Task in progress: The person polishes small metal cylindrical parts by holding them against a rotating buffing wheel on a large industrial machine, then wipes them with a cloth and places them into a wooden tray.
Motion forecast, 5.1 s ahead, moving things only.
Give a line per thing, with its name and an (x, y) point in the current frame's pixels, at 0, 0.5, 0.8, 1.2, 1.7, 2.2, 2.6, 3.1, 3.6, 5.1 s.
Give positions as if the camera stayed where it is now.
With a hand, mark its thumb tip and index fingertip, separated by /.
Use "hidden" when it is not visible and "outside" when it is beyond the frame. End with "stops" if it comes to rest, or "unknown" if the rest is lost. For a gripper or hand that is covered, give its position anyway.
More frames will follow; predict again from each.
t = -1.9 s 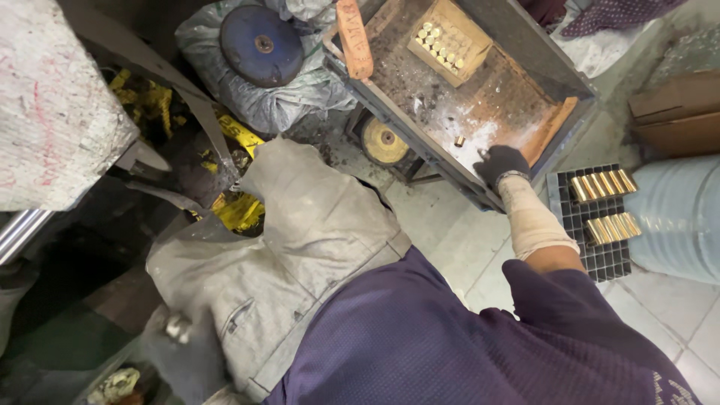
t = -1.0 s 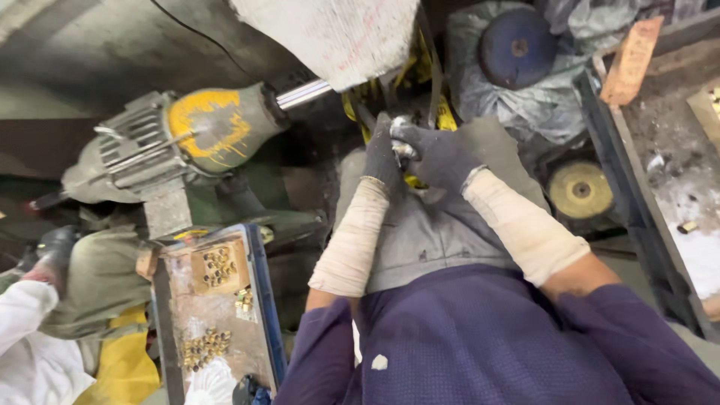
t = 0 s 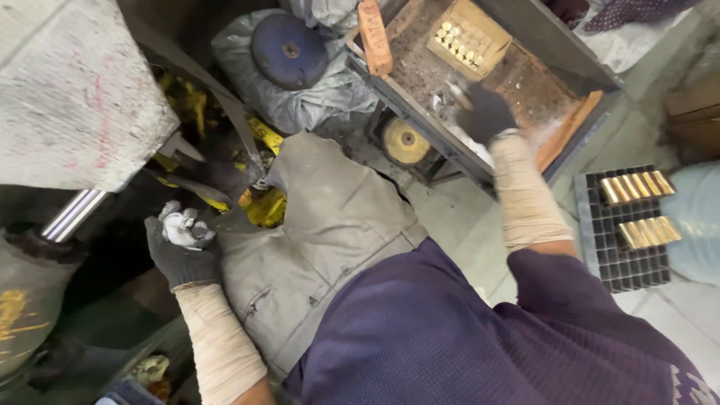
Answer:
wooden holding stick: (460, 96) (484, 147) (487, 139) (492, 125) (501, 98) (262, 129) (230, 188) (225, 177) (227, 170) (228, 166)
small white cloth: (183, 226) (187, 230) (188, 231) (193, 229) (184, 255) (182, 226) (218, 210) (239, 187) hidden hidden
small brass cap: (469, 142) (472, 144) (476, 134) (485, 115) (500, 80) (247, 123) (214, 197) (224, 182) (229, 174) (231, 169)
left hand: (151, 218)/(177, 207) (152, 218)/(173, 213) (151, 217)/(174, 216) (158, 216)/(182, 208) (187, 242)/(171, 238) (164, 219)/(178, 211) (197, 196)/(214, 190) (228, 182)/(229, 183) (230, 178)/(225, 179) (236, 172)/(229, 175)
right hand: (458, 115)/(466, 101) (482, 160)/(492, 160) (486, 156)/(490, 148) (473, 146)/(479, 147) (490, 107)/(497, 84) (257, 146)/(251, 127) (229, 199)/(221, 189) (230, 185)/(230, 177) (224, 163)/(228, 163) (225, 163)/(229, 161)

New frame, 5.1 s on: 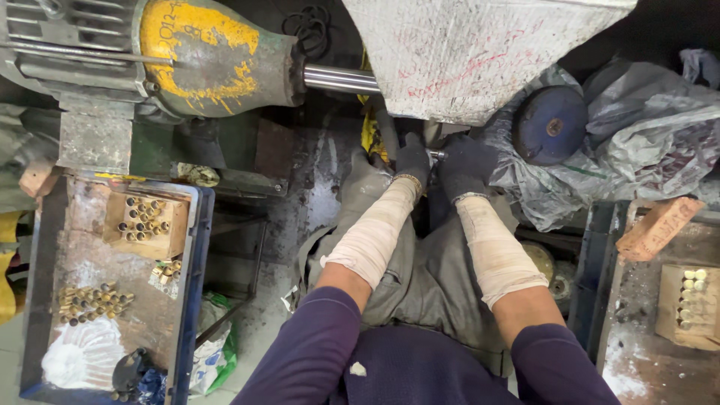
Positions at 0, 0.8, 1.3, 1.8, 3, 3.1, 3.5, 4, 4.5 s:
wooden holding stick: (442, 155) (442, 156) (440, 156) (443, 157) (439, 225) (442, 193) (437, 163) (439, 158) (429, 159)
small white cloth: hidden hidden hidden hidden hidden (431, 178) (436, 158) hidden hidden
small brass cap: (434, 154) (434, 155) (432, 155) (435, 155) (437, 210) (438, 178) (436, 154) (436, 153) (419, 157)
left hand: (422, 149)/(416, 143) (423, 148)/(418, 144) (420, 148)/(415, 144) (422, 148)/(416, 142) (446, 176)/(449, 175) (433, 163)/(432, 158) (423, 139)/(427, 147) (426, 139)/(423, 137) (409, 133)/(431, 144)
right hand: (444, 152)/(446, 153) (448, 151)/(449, 151) (446, 153)/(447, 152) (448, 157)/(452, 153) (419, 242)/(422, 235) (433, 203)/(440, 199) (446, 162)/(449, 162) stops

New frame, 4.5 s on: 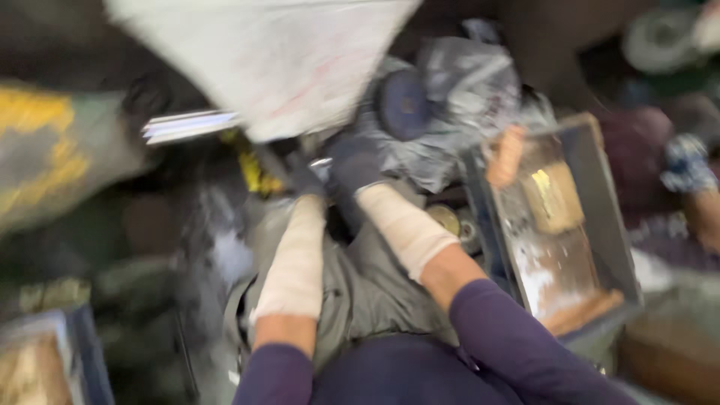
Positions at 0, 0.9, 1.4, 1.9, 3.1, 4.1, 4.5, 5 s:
wooden holding stick: (325, 162) (336, 153) (328, 154) (331, 152) (334, 155) (256, 300) (260, 297) (265, 293)
small brass cap: (316, 164) (319, 155) (312, 158) (322, 155) (326, 157) (248, 268) outside hidden
left hand: (297, 147)/(322, 150) (297, 142)/(325, 138) (291, 146)/(310, 142) (295, 146)/(317, 149) (319, 155)/(303, 153) (280, 303)/(241, 278) outside outside
right hand: (338, 154)/(341, 153) (349, 148)/(349, 148) (334, 150)/(339, 147) (345, 148)/(345, 146) (343, 152)/(348, 152) (275, 321)/(242, 280) (294, 310)/(265, 284) (285, 301)/(260, 279)

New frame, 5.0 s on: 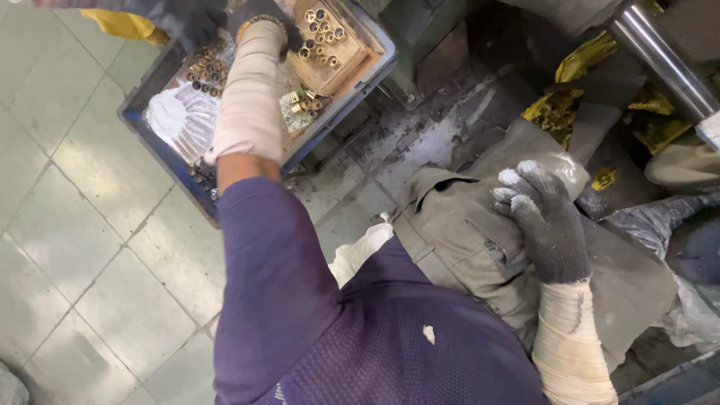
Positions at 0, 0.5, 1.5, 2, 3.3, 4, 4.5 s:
wooden holding stick: (538, 174) (544, 177) (559, 176) (547, 178) (519, 272) (594, 260) (599, 243)
small white cloth: hidden hidden hidden hidden (470, 242) (543, 208) hidden
small brass cap: hidden hidden hidden (392, 68) (480, 269) (574, 239) (584, 224)
left hand: (301, 38)/(284, 37) (480, 194)/(487, 164) (319, 95)/(310, 91) (373, 76)/(382, 80) (472, 255)/(479, 257) (552, 247)/(564, 220) (592, 263)/(608, 242)
right hand: (517, 199)/(522, 170) (510, 185)/(508, 163) (559, 180)/(546, 154) (524, 189)/(549, 167) (526, 286)/(527, 251) (553, 256)/(611, 216) outside

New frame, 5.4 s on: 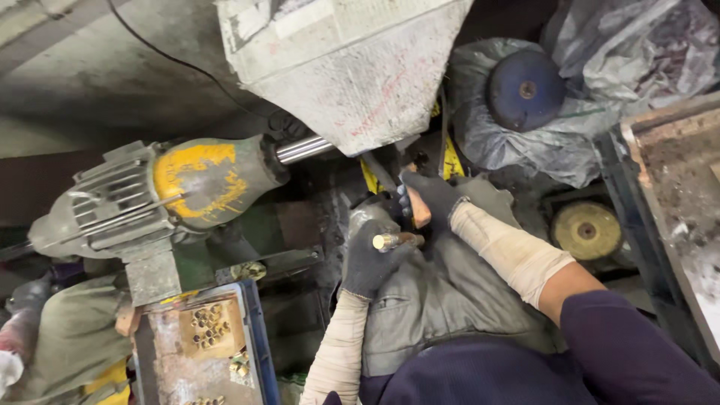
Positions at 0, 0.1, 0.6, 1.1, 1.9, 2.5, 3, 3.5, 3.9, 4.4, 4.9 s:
orange polishing compound bar: (416, 200) (416, 199) (489, 158) (622, 152) stops
wooden holding stick: (406, 240) (405, 240) (390, 241) (410, 251) (439, 225) (418, 196) (413, 182) (409, 174) (408, 171) (409, 170) (402, 171)
small white cloth: hidden hidden hidden hidden (345, 245) (370, 208) (394, 197) (405, 185) stops
small brass cap: (384, 242) (381, 241) (367, 240) (391, 245) (431, 214) (407, 200) (401, 183) (403, 176) stops
left hand: (410, 243)/(398, 232) (408, 243)/(394, 233) (401, 247)/(387, 238) (423, 255)/(410, 240) (365, 245)/(344, 224) (358, 184)/(379, 188) (378, 171)/(404, 183) (399, 177)/(393, 177) stops
right hand: (407, 172)/(401, 185) (406, 172)/(399, 185) (493, 145)/(490, 139) (508, 200)/(521, 169) (424, 240)/(420, 221) (406, 206)/(406, 191) (411, 185)/(404, 177) (413, 173)/(411, 170) (414, 163)/(416, 165) (415, 158)/(416, 159) (409, 161)/(409, 161)

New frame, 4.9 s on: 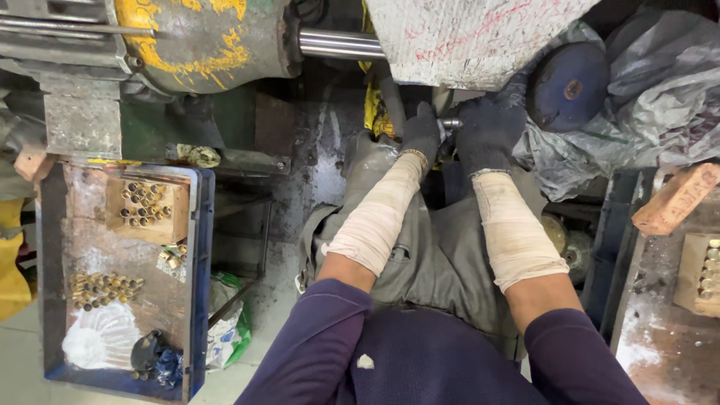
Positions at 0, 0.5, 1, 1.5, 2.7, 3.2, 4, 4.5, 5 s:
wooden holding stick: (456, 123) (459, 133) (453, 128) (451, 122) (451, 119) (452, 121) (441, 124) (457, 122) (449, 125)
small brass cap: (447, 123) (449, 129) (443, 125) (444, 120) (444, 118) (445, 120) (429, 123) (440, 120) (433, 125)
left hand: (438, 121)/(428, 116) (443, 124)/(444, 132) (431, 103)/(449, 128) (430, 111)/(430, 113) (425, 100)/(432, 117) (430, 109)/(430, 114) (409, 106)/(445, 123) (419, 103)/(427, 115) (443, 116)/(460, 120)
right hand: (470, 116)/(468, 115) (450, 137)/(451, 130) (455, 125)/(454, 123) (461, 124)/(466, 119) (456, 118)/(460, 116) (455, 127)/(463, 120) (460, 114)/(460, 110) (472, 116)/(471, 115) (461, 122)/(464, 121)

